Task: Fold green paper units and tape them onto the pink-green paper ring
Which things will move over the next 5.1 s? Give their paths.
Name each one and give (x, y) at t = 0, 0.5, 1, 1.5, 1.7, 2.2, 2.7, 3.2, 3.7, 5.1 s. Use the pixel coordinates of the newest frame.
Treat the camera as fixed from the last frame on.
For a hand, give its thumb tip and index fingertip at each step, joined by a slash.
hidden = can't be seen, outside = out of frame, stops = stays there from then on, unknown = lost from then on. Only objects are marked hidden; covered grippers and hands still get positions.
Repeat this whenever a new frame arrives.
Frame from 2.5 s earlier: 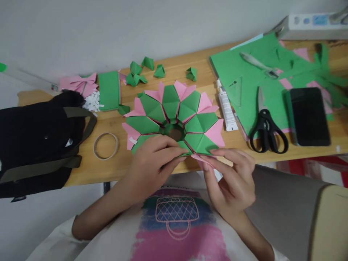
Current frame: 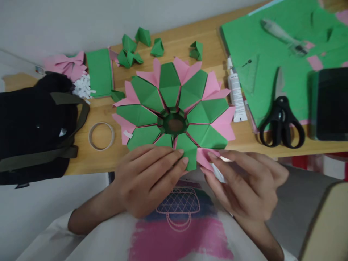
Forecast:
pink-green paper ring: (174, 118) (174, 120) (173, 119) (171, 119) (170, 121) (170, 117) (166, 112) (160, 111) (166, 113) (164, 118)
folded pink paper unit: (208, 159) (209, 159) (208, 157) (210, 158) (209, 157) (216, 154) (211, 134) (211, 109) (213, 107) (208, 146)
left hand: (180, 169)/(186, 165) (180, 176)/(190, 166) (182, 177)/(195, 165) (189, 164)/(198, 152) (191, 154)/(198, 144) (194, 144)/(198, 136) (190, 139)/(195, 116) (190, 117)/(208, 72) (189, 115)/(214, 78) (185, 158)/(195, 149)
right hand: (206, 162)/(209, 158) (206, 165)/(202, 162) (206, 163)/(200, 161) (195, 179)/(226, 153) (203, 159)/(207, 156) (198, 153)/(210, 148) (203, 142)/(197, 138) (203, 121)/(200, 122) (204, 119)/(201, 117) (205, 157)/(196, 154)

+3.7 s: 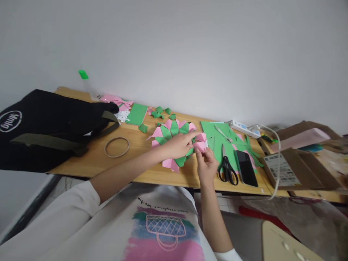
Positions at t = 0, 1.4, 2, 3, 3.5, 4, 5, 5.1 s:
pink-green paper ring: (177, 143) (177, 145) (179, 143) (174, 143) (178, 133) stops
folded pink paper unit: (200, 145) (197, 161) (202, 157) hidden hidden hidden hidden hidden
folded pink paper unit: (150, 111) (150, 111) (150, 111) (151, 111) (152, 109) (175, 138) (181, 165) (181, 164)
left hand: (191, 145)/(201, 135) (186, 164)/(191, 161) (196, 164)/(193, 161) (148, 115)/(148, 111) (154, 108)/(154, 105) (177, 131)/(165, 135) (178, 156)/(175, 164) (178, 155)/(175, 163)
right hand: (196, 149)/(194, 150) (195, 169)/(193, 162) (200, 164)/(198, 160) (186, 155)/(180, 154) (192, 141)/(186, 138) (187, 142)/(184, 135) (188, 161)/(182, 158) (188, 161)/(182, 157)

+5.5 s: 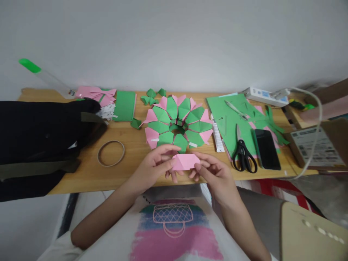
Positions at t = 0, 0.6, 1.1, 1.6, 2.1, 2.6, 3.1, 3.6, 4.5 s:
pink-green paper ring: (178, 125) (178, 125) (178, 125) (178, 125) (178, 125) (181, 123) (183, 123) (185, 123) (187, 121)
folded pink paper unit: (185, 162) (185, 172) (189, 175) (193, 159) (201, 135) hidden hidden hidden hidden
left hand: (180, 160)/(181, 154) (178, 158)/(178, 165) (180, 164)/(183, 167) (184, 159)/(190, 161) (188, 153)/(185, 158) (196, 146)/(189, 149) (192, 147)/(189, 148) (192, 148)/(191, 150) (191, 148)/(191, 150)
right hand: (194, 164)/(190, 154) (191, 174)/(187, 168) (206, 159)/(206, 152) (206, 150)/(204, 155) (201, 144)/(198, 151) (199, 145)/(197, 150) (197, 149)/(196, 154) stops

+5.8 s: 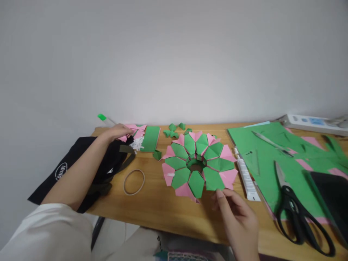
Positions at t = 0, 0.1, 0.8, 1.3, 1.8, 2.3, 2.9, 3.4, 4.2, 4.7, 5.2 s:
pink-green paper ring: (198, 164) (196, 166) (194, 167) (194, 167) (194, 165) (188, 167) (189, 166) stops
folded pink paper unit: hidden hidden (183, 211) (197, 225) (188, 198) (173, 196) (175, 195) (175, 195) (175, 196) (175, 196) (172, 194)
left hand: (137, 129)/(136, 128) (138, 128)/(136, 131) (189, 184)/(195, 196) (202, 215)/(200, 219) (182, 194)/(189, 191) (170, 196)/(179, 190) (172, 194)/(179, 190) (174, 195)/(180, 189) (176, 195)/(180, 190) (177, 196)/(180, 190) (168, 189)/(174, 187)
right hand: (217, 193)/(215, 199) (216, 193)/(214, 199) (193, 246)/(190, 224) (212, 248)/(200, 243) (214, 189)/(208, 187) (195, 191)/(191, 190) stops

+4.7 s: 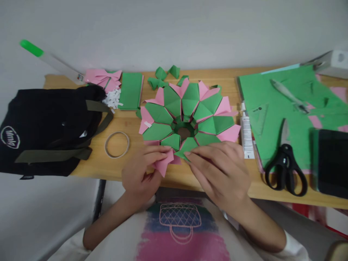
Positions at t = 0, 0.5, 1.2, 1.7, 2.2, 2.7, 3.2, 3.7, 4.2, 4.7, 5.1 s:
pink-green paper ring: (186, 126) (187, 127) (189, 128) (192, 126) (191, 126) (191, 126) (191, 126) (191, 126) (190, 126) (171, 132) (169, 133)
folded pink paper unit: (164, 162) (159, 163) (165, 158) (167, 155) (167, 156) (170, 159) (172, 160) (175, 161) (178, 165) (174, 167) (187, 158)
left hand: (166, 160)/(169, 157) (153, 158)/(162, 154) (175, 165)/(171, 146) (174, 158)/(172, 144) (178, 160)/(172, 144) (180, 164)/(174, 150) (182, 168)/(175, 150) (188, 168)/(181, 152) (194, 174)/(187, 159) (165, 187)/(158, 160) (143, 183)/(146, 176)
right hand: (190, 159)/(188, 158) (191, 159)/(187, 157) (191, 158)/(187, 156) (191, 159)/(187, 157) (190, 163)/(186, 157) (193, 166)/(188, 164) (192, 166)/(187, 163) (193, 166)/(187, 163) (194, 164)/(188, 162) (181, 164)/(173, 155) (191, 154)/(182, 149)

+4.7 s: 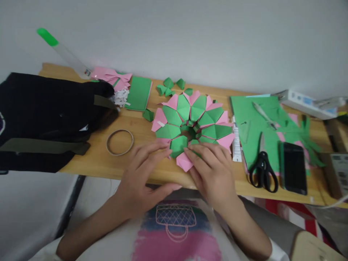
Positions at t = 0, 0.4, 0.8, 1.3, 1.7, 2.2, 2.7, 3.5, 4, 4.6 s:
pink-green paper ring: (192, 129) (188, 130) (188, 134) (193, 133) (200, 135) (200, 131) (200, 131) (200, 134) (200, 138) (200, 142)
folded pink paper unit: (184, 162) (193, 156) (194, 157) (199, 155) (206, 167) (205, 162) (207, 160) (212, 165) (216, 165) (213, 172)
left hand: (176, 179)/(176, 153) (158, 173)/(164, 166) (175, 171)/(177, 164) (186, 154)/(190, 159) (192, 146)/(199, 155) (198, 159)/(200, 156) (200, 157)/(204, 156) (202, 166)/(209, 169) (200, 172)/(204, 152) (196, 166)/(197, 169)
right hand: (191, 159)/(183, 152) (198, 152)/(190, 148) (198, 153)/(192, 150) (204, 156)/(196, 151) (209, 166)/(201, 163) (209, 164)/(205, 160) (213, 162)/(209, 156) (218, 164)/(213, 165) (221, 166)/(216, 162) (220, 175)/(211, 171)

